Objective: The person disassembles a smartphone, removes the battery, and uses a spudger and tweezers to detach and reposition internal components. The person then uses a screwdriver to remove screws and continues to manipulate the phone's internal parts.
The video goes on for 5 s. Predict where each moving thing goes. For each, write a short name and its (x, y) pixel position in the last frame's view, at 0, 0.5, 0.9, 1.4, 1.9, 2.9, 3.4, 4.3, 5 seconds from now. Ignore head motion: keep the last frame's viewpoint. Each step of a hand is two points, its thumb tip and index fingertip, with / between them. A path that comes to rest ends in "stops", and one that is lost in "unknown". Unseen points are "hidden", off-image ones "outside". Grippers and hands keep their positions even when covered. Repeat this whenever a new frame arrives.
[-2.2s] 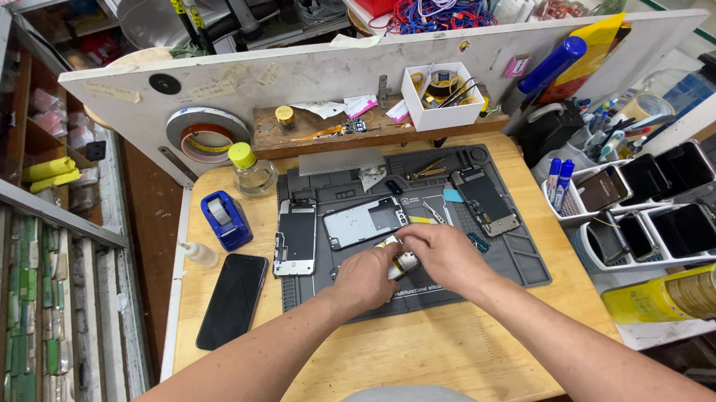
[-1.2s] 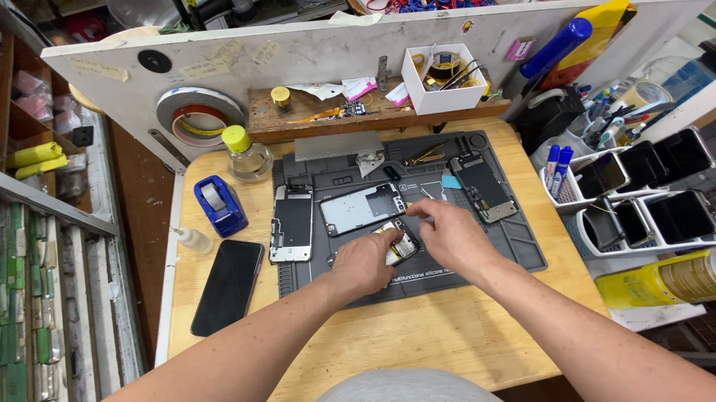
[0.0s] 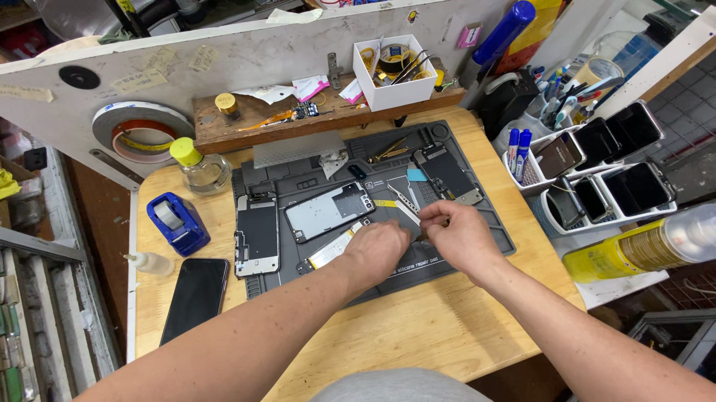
brass precision screwdriver: (421, 237) (424, 237) (422, 239) (415, 236) (397, 241) hidden hidden (415, 229) hidden
left hand: (385, 253)/(396, 247) (391, 248)/(402, 231) (344, 213)/(347, 196) (305, 198)/(304, 189) (355, 267)/(352, 227) (356, 270)/(350, 223) (355, 271)/(349, 224) (377, 250)/(387, 244) (385, 258)/(396, 249)
right hand: (432, 230)/(421, 219) (431, 230)/(421, 222) (432, 230)/(422, 221) (423, 228)/(416, 220) (404, 236)/(399, 226) (386, 234)/(376, 222) (386, 223)/(372, 217) (421, 220)/(412, 213) (428, 230)/(419, 220)

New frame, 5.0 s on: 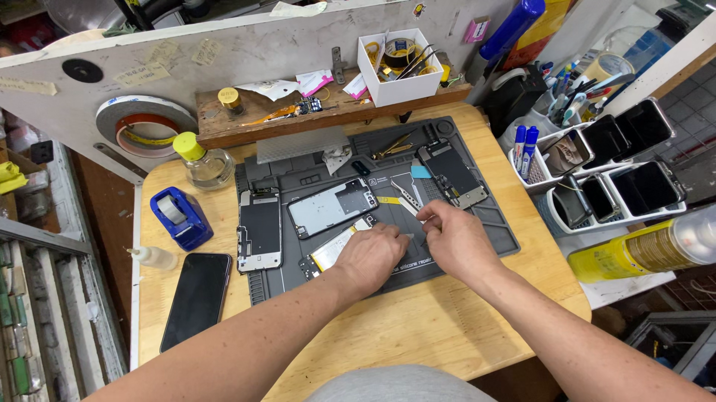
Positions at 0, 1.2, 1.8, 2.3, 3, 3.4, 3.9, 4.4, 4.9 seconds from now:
left hand: (387, 256)/(398, 247) (386, 251)/(397, 235) (387, 243)/(397, 221) (378, 240)/(395, 213) (393, 253)/(407, 235) (397, 251)/(403, 236) (384, 249)/(395, 229) (316, 192)/(318, 180) (333, 203)/(334, 199)

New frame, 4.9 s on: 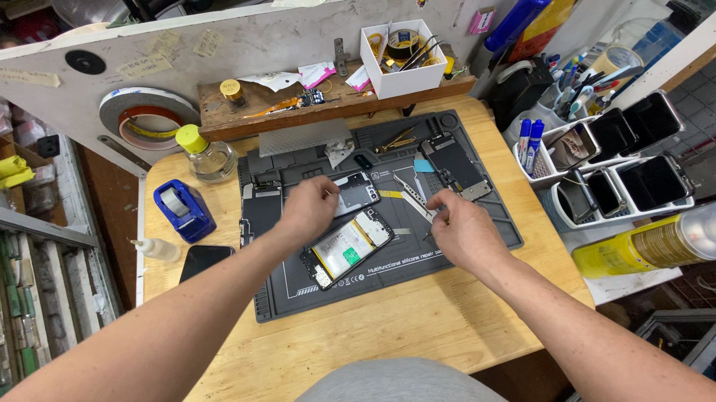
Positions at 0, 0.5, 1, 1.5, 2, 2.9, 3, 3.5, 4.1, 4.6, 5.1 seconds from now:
opened phone body with battery: (346, 248) (346, 248) (346, 248) (346, 248) (322, 250) (322, 248) (322, 248) (327, 246) (335, 245) (338, 244) (343, 243)
brass precision screwdriver: (428, 234) (426, 234) (424, 233) (421, 231) (380, 236) (366, 236) (364, 236) hidden hidden hidden hidden
left hand: (334, 197)/(334, 193) (384, 236)/(388, 235) (372, 215)/(366, 214) (323, 202)/(318, 196) (359, 269)/(345, 215) stops
right hand: (437, 219)/(431, 206) (434, 222)/(426, 205) (433, 221)/(425, 206) (432, 221)/(425, 207) (392, 233)/(387, 221) (388, 234)/(382, 222) (385, 234)/(377, 220) (370, 231)/(366, 218) (370, 228)/(357, 213) (365, 224)/(371, 221) (368, 232)/(360, 227)

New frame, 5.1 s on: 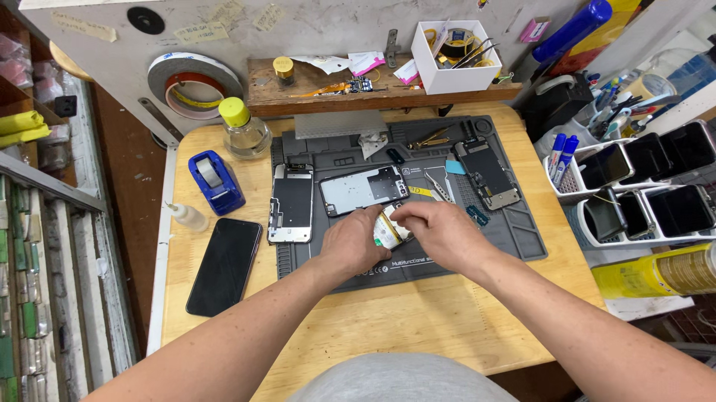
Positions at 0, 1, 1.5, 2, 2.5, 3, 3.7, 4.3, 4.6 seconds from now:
opened phone body with battery: (384, 232) (384, 233) (359, 233) (373, 231) (385, 232) (385, 231) (385, 230) (379, 220) (379, 219)
phone midframe with silver panel: (364, 191) (364, 191) (364, 191) (364, 191) (364, 191) (364, 191) (364, 191) (361, 175) (362, 175)
brass precision screwdriver: hidden hidden (455, 231) (487, 230) stops
silver perforated tweezers: (439, 188) (439, 188) (439, 188) (439, 188) (442, 193) (445, 180) (428, 236) (419, 228) (408, 229)
left hand: (389, 260)/(379, 207) (389, 259)/(379, 207) (411, 251)/(404, 236) (353, 173)/(349, 168) (401, 257)/(377, 220) (395, 261)/(374, 217) (384, 259)/(368, 221) (383, 244)/(368, 206) (385, 244)/(369, 201)
right hand: (405, 225)/(396, 219) (422, 217)/(407, 209) (457, 214)/(451, 206) (461, 227)/(457, 231) (449, 210)/(456, 198) (455, 188)/(458, 183) (431, 244)/(431, 233) (417, 234)/(418, 225) (413, 240)/(414, 233)

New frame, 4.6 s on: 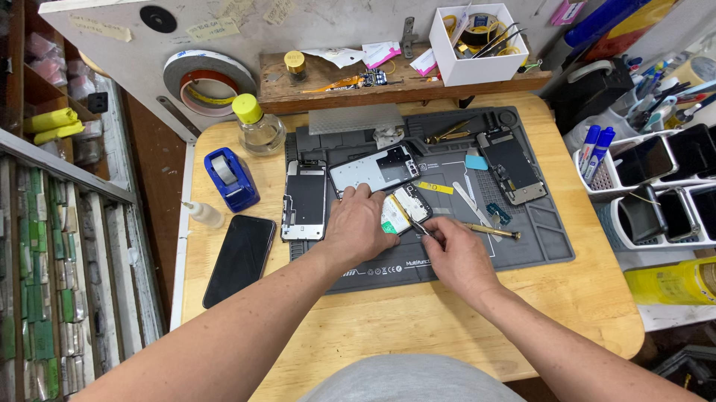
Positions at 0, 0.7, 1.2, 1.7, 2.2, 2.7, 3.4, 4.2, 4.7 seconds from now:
opened phone body with battery: (392, 218) (393, 218) (394, 216) (391, 217) (401, 214) stops
brass precision screwdriver: (489, 230) (489, 230) (489, 230) (491, 230) (492, 230) (495, 229) (501, 229) stops
silver perforated tweezers: (422, 229) (428, 230) (423, 227) (469, 204) stops
left hand: (396, 244)/(381, 200) (395, 246)/(380, 200) (396, 245)/(381, 205) (398, 245)/(382, 200) (418, 235)/(394, 205) (421, 232)/(393, 196) stops
right hand: (425, 240)/(427, 233) (429, 236)/(430, 231) (429, 238)/(430, 233) (472, 213)/(477, 204) (476, 239)/(480, 227) stops

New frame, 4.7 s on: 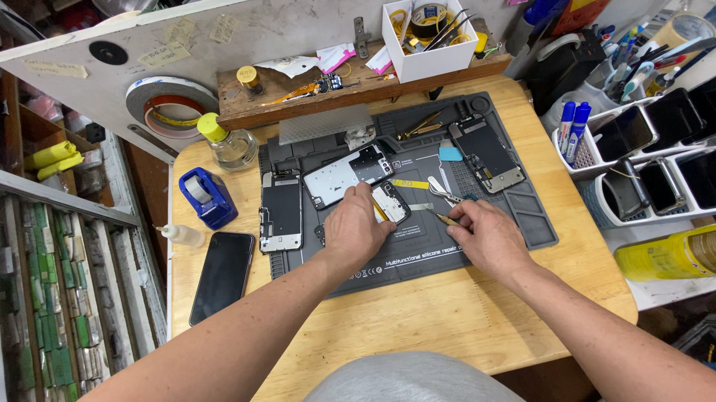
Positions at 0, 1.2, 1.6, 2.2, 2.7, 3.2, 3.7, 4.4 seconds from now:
opened phone body with battery: (378, 212) (377, 215) (376, 215) (376, 214) (377, 216) (378, 215) (378, 218) (363, 222)
brass precision screwdriver: (452, 222) (452, 241) stops
silver perforated tweezers: (446, 195) (411, 228) (403, 231) (401, 231) (399, 231) (402, 230) (420, 223) (421, 219)
small silver motherboard cover plate: (390, 203) (390, 203) (390, 203) (390, 203) (390, 205) (391, 202) (389, 202) (347, 167)
left hand: (393, 228)/(367, 198) (387, 232)/(373, 188) (387, 227)/(373, 189) (388, 227)/(372, 188) (387, 225)/(370, 187) (389, 224)/(371, 191) (395, 222)/(372, 189) (333, 158)/(334, 152)
right hand: (450, 230)/(455, 219) (409, 236)/(410, 229) (404, 238)/(403, 232) (402, 236)/(400, 232) (403, 237)/(404, 231) (403, 234)/(406, 232) (419, 224)/(422, 222) (420, 225)/(419, 224)

